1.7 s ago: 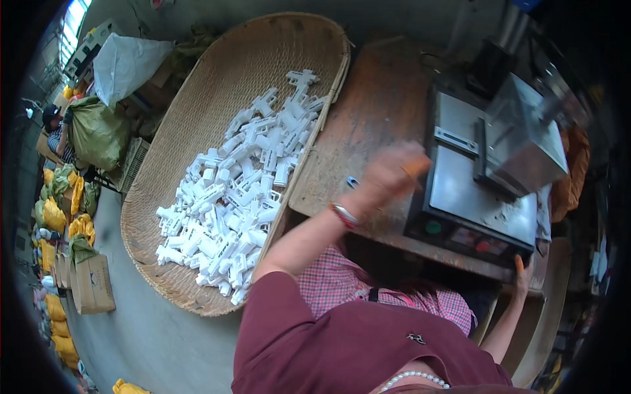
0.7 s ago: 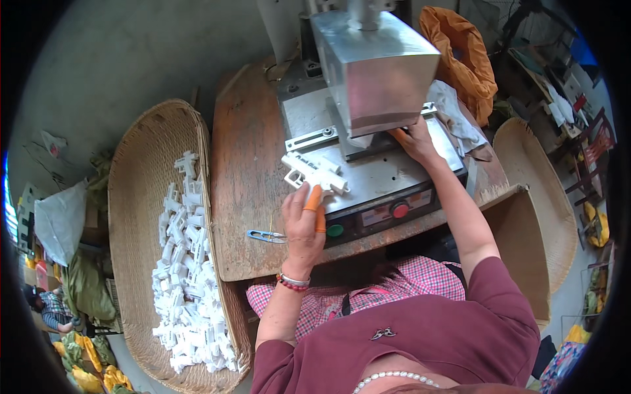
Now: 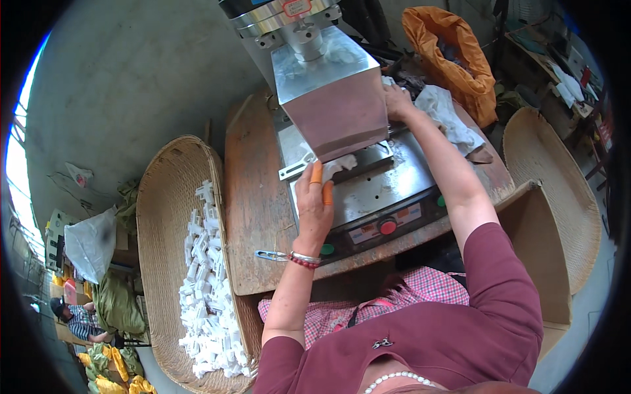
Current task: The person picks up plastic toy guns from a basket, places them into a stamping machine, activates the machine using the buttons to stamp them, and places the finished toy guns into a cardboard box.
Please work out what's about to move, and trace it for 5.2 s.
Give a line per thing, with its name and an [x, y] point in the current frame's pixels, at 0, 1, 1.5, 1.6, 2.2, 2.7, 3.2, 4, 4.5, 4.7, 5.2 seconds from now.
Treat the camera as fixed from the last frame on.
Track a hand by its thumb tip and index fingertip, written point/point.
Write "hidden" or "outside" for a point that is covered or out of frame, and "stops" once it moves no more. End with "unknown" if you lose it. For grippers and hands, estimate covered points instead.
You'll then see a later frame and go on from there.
white plastic toy gun: [330, 164] [340, 159] [341, 161] [341, 161] [341, 163] [412, 123] hidden hidden hidden hidden hidden
white plastic toy gun: hidden hidden [199, 226] [205, 217] [304, 195] [340, 164] [348, 156] [349, 155] [350, 155] [461, 166] hidden
white plastic toy gun: hidden hidden hidden hidden hidden hidden hidden [205, 233] [309, 199] [337, 163] [346, 156]
left hand: [326, 186]/[318, 164] [337, 240]/[323, 211] [214, 217]/[211, 207] [216, 220]/[217, 209] [303, 223]/[295, 205] [331, 182]/[325, 163] [343, 234]/[324, 195] [205, 228]/[194, 226] [316, 226]/[309, 208] [334, 181]/[330, 161] [340, 239]/[328, 207]
right hand: [374, 108]/[369, 88] [448, 188]/[463, 156] [475, 184]/[483, 165] [473, 189]/[480, 167] [394, 144]/[385, 132] [424, 124]/[430, 112] [450, 199]/[460, 170] [463, 167]/[464, 147] [384, 134]/[383, 122] [488, 164]/[492, 143] [452, 196]/[462, 169]

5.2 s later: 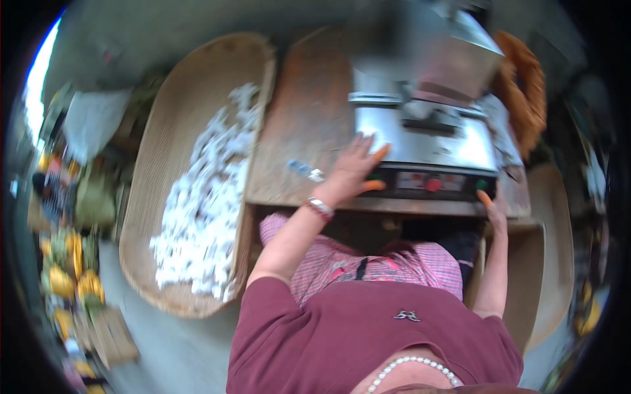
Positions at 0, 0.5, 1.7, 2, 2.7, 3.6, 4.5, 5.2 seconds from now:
white plastic toy gun: [422, 109] hidden [526, 243] hidden hidden hidden hidden hidden
white plastic toy gun: hidden [244, 179] [442, 115] [422, 112] hidden [490, 122] hidden hidden
white plastic toy gun: hidden hidden hidden hidden [259, 163] [365, 136] [436, 112] hidden
left hand: [382, 182]/[387, 146] [246, 183]/[237, 183] [422, 111]/[419, 101] [393, 176]/[395, 135] [259, 170]/[262, 168] [356, 133]/[344, 117] [421, 115]/[420, 105] [240, 178]/[234, 178]
right hand: [479, 192]/[493, 176] [509, 200]/[514, 190] [540, 232]/[551, 221] [479, 194]/[494, 177] [510, 184]/[514, 172] [498, 132]/[506, 126] [495, 177]/[507, 163] [490, 183]/[501, 171]

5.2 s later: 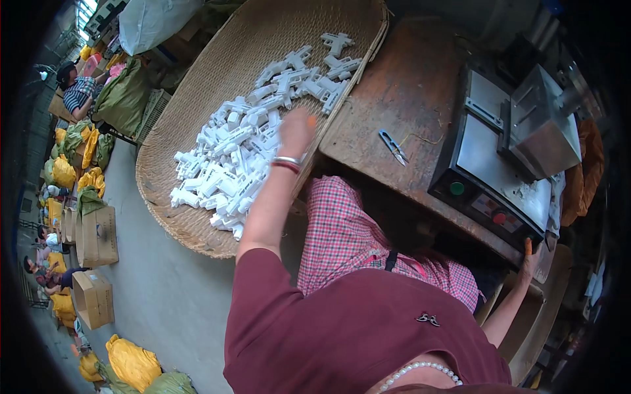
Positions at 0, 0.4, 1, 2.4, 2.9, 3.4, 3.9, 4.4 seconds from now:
white plastic toy gun: hidden [316, 90] [472, 120] hidden [505, 147] [533, 321] hidden hidden
white plastic toy gun: hidden hidden hidden [272, 131] [474, 144] [523, 154] hidden hidden
white plastic toy gun: hidden hidden hidden hidden hidden hidden [282, 152] [326, 98]
left hand: [315, 119]/[307, 117] [307, 93]/[291, 87] [457, 140]/[464, 112] [275, 145]/[277, 130] [454, 160]/[462, 143] [512, 144]/[512, 136] [420, 156]/[425, 136] [313, 99]/[300, 89]
right hand: [528, 238]/[539, 233] [538, 226]/[546, 216] [535, 157]/[542, 153] [533, 237]/[548, 232] [526, 161]/[529, 153] [552, 267]/[564, 261] [528, 236]/[539, 228] [541, 227]/[551, 217]

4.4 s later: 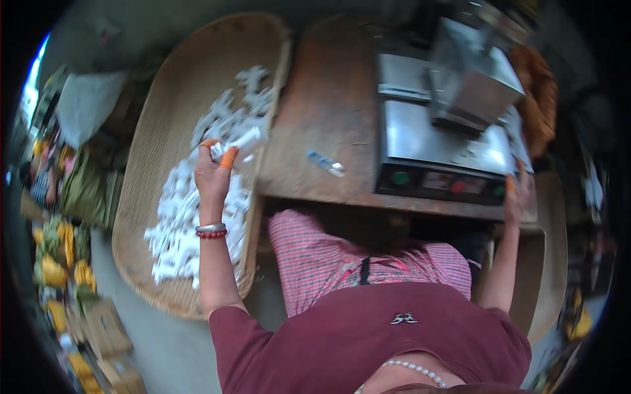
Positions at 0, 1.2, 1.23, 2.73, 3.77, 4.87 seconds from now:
white plastic toy gun: [240, 147] [428, 134] [433, 135] hidden hidden hidden
white plastic toy gun: hidden hidden hidden [223, 189] [462, 112] hidden
left hand: [234, 148]/[220, 142] [392, 148]/[390, 123] [396, 151]/[395, 126] [237, 198]/[222, 185] [443, 115]/[443, 95] [333, 138]/[335, 115]
right hand: [511, 173]/[518, 159] [496, 179]/[510, 172] [497, 180]/[510, 173] [507, 172]/[518, 158] [517, 206]/[530, 192] [487, 137]/[486, 123]

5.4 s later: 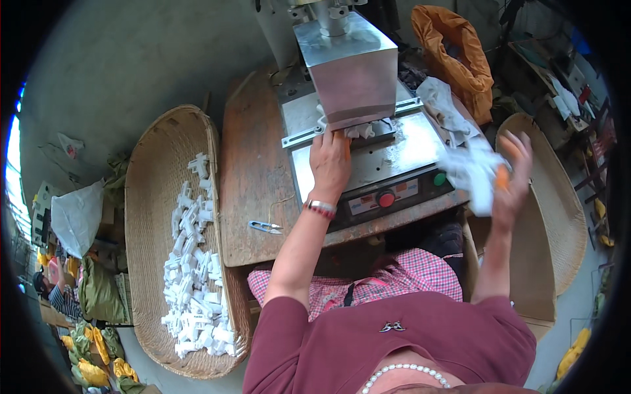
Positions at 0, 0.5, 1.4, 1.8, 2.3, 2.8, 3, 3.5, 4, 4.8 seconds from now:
white plastic toy gun: [353, 128] [352, 132] [406, 136] [441, 141] hidden hidden hidden hidden hidden hidden
white plastic toy gun: hidden hidden [217, 180] [310, 156] [379, 122] hidden hidden hidden [362, 126] hidden
white plastic toy gun: hidden hidden hidden hidden hidden hidden hidden [211, 247] [232, 178] [355, 123]
left hand: [347, 144]/[342, 128] [332, 215]/[321, 183] [201, 192]/[197, 200] [309, 184]/[294, 160] [359, 128]/[353, 114] [296, 217]/[280, 198] [223, 288]/[218, 277] [209, 237]/[206, 227] [213, 223]/[213, 214] [346, 132]/[335, 118]
right hand: [495, 160]/[498, 142] [451, 174]/[461, 151] [405, 125]/[399, 115] [460, 133]/[469, 120] [460, 183]/[467, 168] [457, 165]/[465, 146] [464, 157]/[470, 139] [418, 132]/[413, 118] [390, 115]/[390, 105] [470, 189]/[469, 178]

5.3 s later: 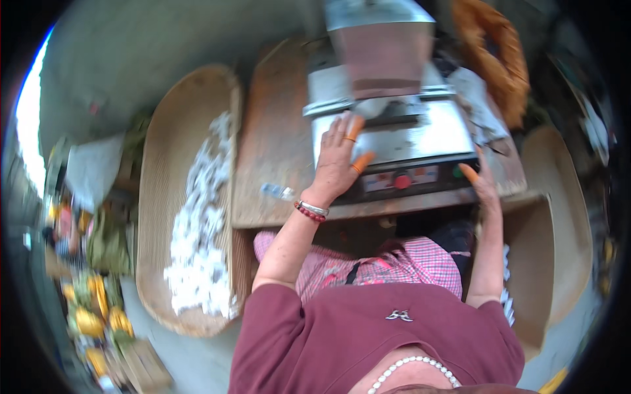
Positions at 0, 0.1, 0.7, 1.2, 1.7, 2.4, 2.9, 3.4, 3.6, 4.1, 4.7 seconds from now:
white plastic toy gun: [375, 106] [375, 106] hidden hidden [462, 111] hidden hidden hidden hidden hidden hidden
white plastic toy gun: hidden hidden [187, 229] [302, 126] [357, 108] [352, 100] [361, 104] [370, 109] [456, 100] hidden hidden
white plastic toy gun: hidden hidden hidden hidden hidden hidden [213, 242] [315, 121] [331, 138] [400, 103] hidden
left hand: [368, 152]/[357, 121] [356, 179]/[346, 142] [202, 240]/[193, 225] [297, 118]/[289, 125] [353, 136]/[349, 110] [339, 183]/[328, 151] [219, 244]/[213, 238] [324, 142]/[321, 118] [334, 161]/[320, 120] [382, 105]/[374, 93] [295, 188]/[288, 167]
right hand: [463, 165]/[472, 147] [466, 166]/[476, 147] [492, 160]/[495, 150] [445, 116]/[439, 100] [478, 121]/[487, 111] [476, 169]/[488, 150] [482, 148]/[488, 132] [411, 98]/[411, 87] [480, 115]/[485, 102] [484, 187]/[489, 174] [482, 167]/[492, 149]

